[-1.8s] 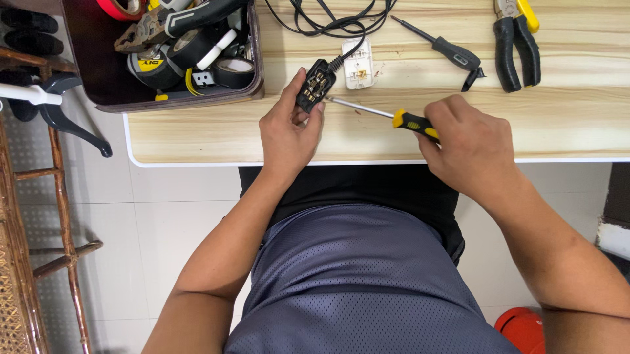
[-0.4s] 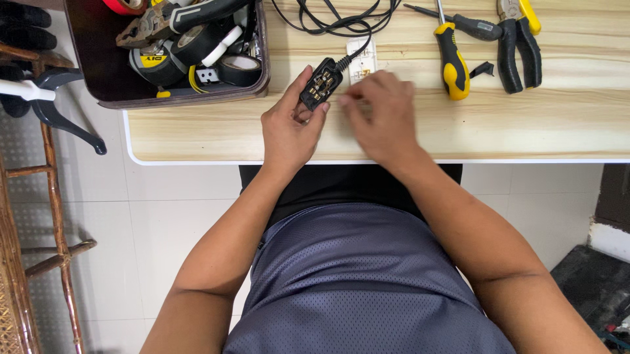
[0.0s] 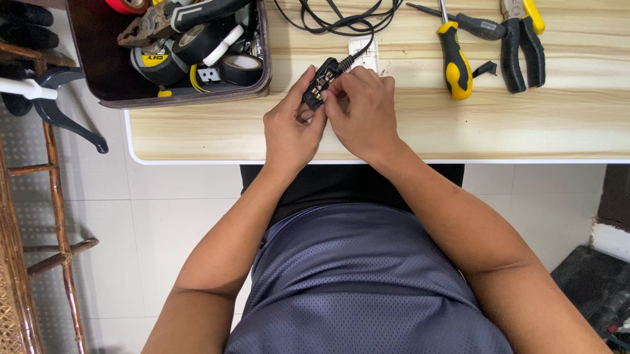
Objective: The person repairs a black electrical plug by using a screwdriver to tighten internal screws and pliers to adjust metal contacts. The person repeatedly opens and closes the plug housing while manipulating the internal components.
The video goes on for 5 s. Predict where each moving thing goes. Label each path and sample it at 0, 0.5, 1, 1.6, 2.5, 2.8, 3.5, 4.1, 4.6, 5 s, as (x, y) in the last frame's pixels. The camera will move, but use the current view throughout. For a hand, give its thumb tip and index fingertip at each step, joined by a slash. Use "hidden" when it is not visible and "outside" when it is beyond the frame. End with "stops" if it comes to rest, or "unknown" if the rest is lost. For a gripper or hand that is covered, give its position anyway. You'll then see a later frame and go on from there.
black electrical plug with cord: (322, 83) (324, 83) (326, 85) (330, 91) (332, 96) (330, 93) (344, 80) (349, 79) (349, 89) (344, 79)
left hand: (326, 104)/(312, 64) (327, 107)/(310, 65) (330, 110)/(314, 66) (334, 115)/(323, 71) (332, 116)/(330, 77) (328, 111)/(320, 65) (335, 92)/(336, 86) (341, 95)/(338, 63) (353, 110)/(343, 65) (346, 101)/(323, 51)
right hand: (323, 94)/(331, 96) (375, 71)/(382, 70) (411, 70)/(408, 67) (338, 90)/(333, 80) (345, 103)/(341, 94) (345, 99)/(343, 94) (365, 97)/(369, 87) (369, 95)/(377, 88) (368, 99)/(375, 91) (383, 99)/(382, 88)

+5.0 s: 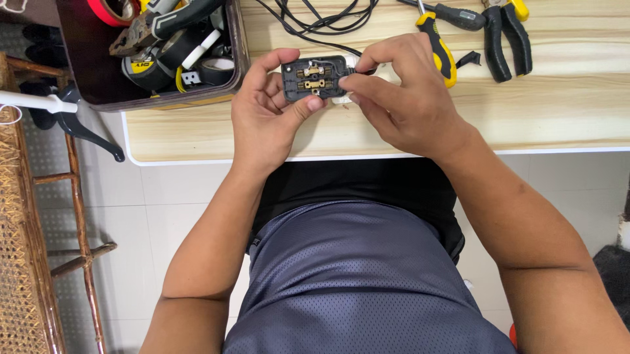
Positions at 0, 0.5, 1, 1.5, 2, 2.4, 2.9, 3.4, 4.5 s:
black electrical plug with cord: (315, 78) (320, 83) (324, 84) (324, 85) (324, 92) (324, 94) (326, 97) (328, 100) (329, 86)
left hand: (321, 99)/(295, 52) (328, 104)/(301, 58) (329, 103)/(308, 63) (331, 108)/(305, 60) (327, 111)/(307, 68) (334, 117)/(308, 70) (334, 122)/(310, 81) (336, 120)/(314, 83) (335, 114)/(303, 70)
right hand: (356, 94)/(348, 84) (361, 84)/(363, 70) (364, 89)/(363, 72) (364, 82)/(368, 69) (365, 83)/(357, 75) (350, 109)/(354, 98) (348, 111)/(354, 97) (348, 113)/(354, 100) (343, 110)/(375, 74)

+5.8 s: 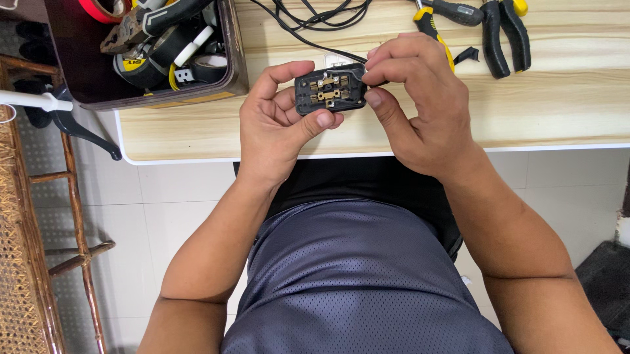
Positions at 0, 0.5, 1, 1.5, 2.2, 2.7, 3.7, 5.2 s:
black electrical plug with cord: (330, 88) (332, 89) (331, 89) (332, 89) (336, 77) (341, 81) (299, 62) (309, 63)
black-handled pliers: (500, 13) (500, 13) (500, 13) (500, 13) (500, 13) (500, 13) (506, 8) (361, 93)
left hand: (330, 111)/(310, 67) (331, 110)/(312, 68) (341, 116)/(310, 66) (345, 115)/(315, 76) (347, 112)/(309, 87) (314, 75)/(343, 66) (268, 40)/(314, 25) (283, 48)/(323, 26)
right hand: (364, 93)/(372, 78) (367, 87)/(372, 74) (362, 96)/(369, 85) (355, 99)/(360, 90) (352, 95)/(352, 76) (350, 78)/(344, 76) (490, 56)/(518, 40) (396, 126)/(389, 106)

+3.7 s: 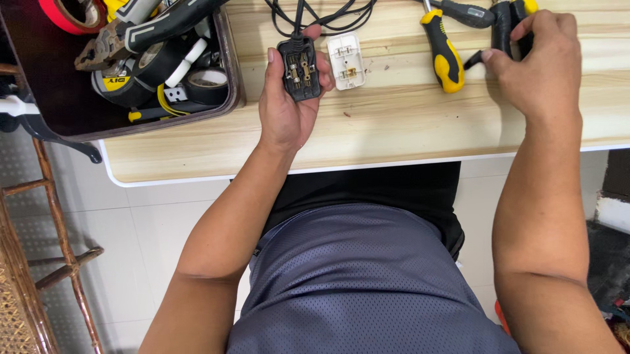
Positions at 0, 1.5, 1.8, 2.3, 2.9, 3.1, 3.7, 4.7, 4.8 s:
black electrical plug with cord: (300, 70) (311, 71) (316, 72) (324, 78) stops
black-handled pliers: (511, 14) (370, 108) (371, 109) (378, 119) (377, 119) (376, 117) (383, 98) (368, 111) (367, 113)
left hand: (268, 47)/(316, 30) (285, 57)/(325, 31) (298, 62)/(333, 36) (304, 61)/(345, 50) (301, 57)/(342, 50) (298, 57)/(339, 49) (307, 60)/(338, 40) (325, 69)/(328, 60) (327, 66)/(328, 60)
right hand: (491, 60)/(520, 45) (403, 136)/(395, 116) (404, 135)/(395, 112) (411, 139)/(395, 115) (412, 140)/(399, 121) (410, 137)/(397, 120) (415, 131)/(409, 108) (397, 132)/(390, 117) (395, 135)/(389, 121)

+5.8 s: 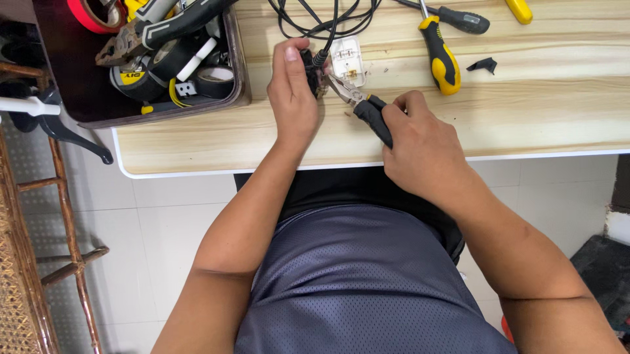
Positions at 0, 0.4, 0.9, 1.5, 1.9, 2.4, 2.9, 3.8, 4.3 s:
black electrical plug with cord: (311, 72) (316, 86) (300, 70) (311, 77) (324, 85) (330, 76) (336, 70) (335, 85) (326, 76)
black-handled pliers: (369, 108) (379, 103) (373, 105) (396, 108) (494, 73) (467, 97) (386, 114) (393, 115) (510, 30)
left hand: (291, 50)/(311, 46) (297, 40)/(317, 59) (316, 96)/(300, 84) (302, 81)/(304, 85) (291, 74)/(311, 90) (301, 76)/(319, 86) (314, 88)/(327, 85) (325, 97)/(334, 99) (311, 81)/(329, 95)
right hand: (393, 143)/(388, 120) (409, 136)/(399, 128) (398, 141)/(390, 135) (419, 158)/(400, 139) (481, 118)/(483, 102) (457, 133)/(460, 117) (401, 145)/(400, 123) (401, 127)/(407, 120) (494, 73)/(510, 74)

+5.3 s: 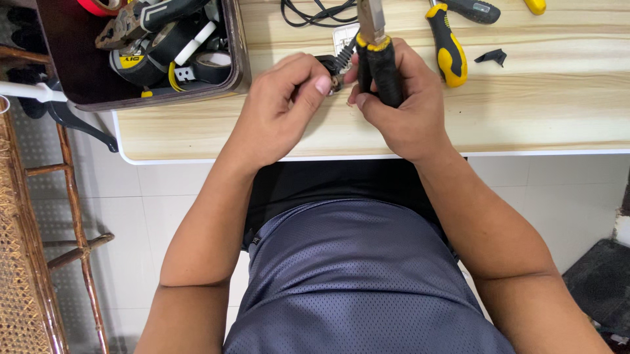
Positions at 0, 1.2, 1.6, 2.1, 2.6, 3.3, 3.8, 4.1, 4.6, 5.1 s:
black electrical plug with cord: (329, 71) (325, 70) (312, 70) (312, 71) (319, 73) (314, 78) (331, 82) (329, 93) (328, 95) (334, 79)
black-handled pliers: (376, 53) (389, 108) (368, 114) (368, 114) (374, 116) (371, 123) (404, 105) (404, 84) (402, 84) (399, 116)
left hand: (326, 81)/(322, 87) (314, 72)/(314, 76) (313, 78)/(309, 78) (319, 78)/(313, 77) (328, 81)/(323, 83) (319, 75)/(314, 80) (316, 69)/(316, 77) (315, 74)/(317, 85) (318, 72)/(317, 84) (326, 79)/(322, 81)
right hand: (356, 94)/(369, 79) (398, 160)/(395, 128) (389, 165)/(368, 129) (388, 163)/(369, 133) (389, 164)/(376, 143) (387, 172)/(374, 151) (416, 145)/(420, 122) (442, 105)/(431, 92) (438, 94)/(430, 86) (424, 164)/(400, 123)

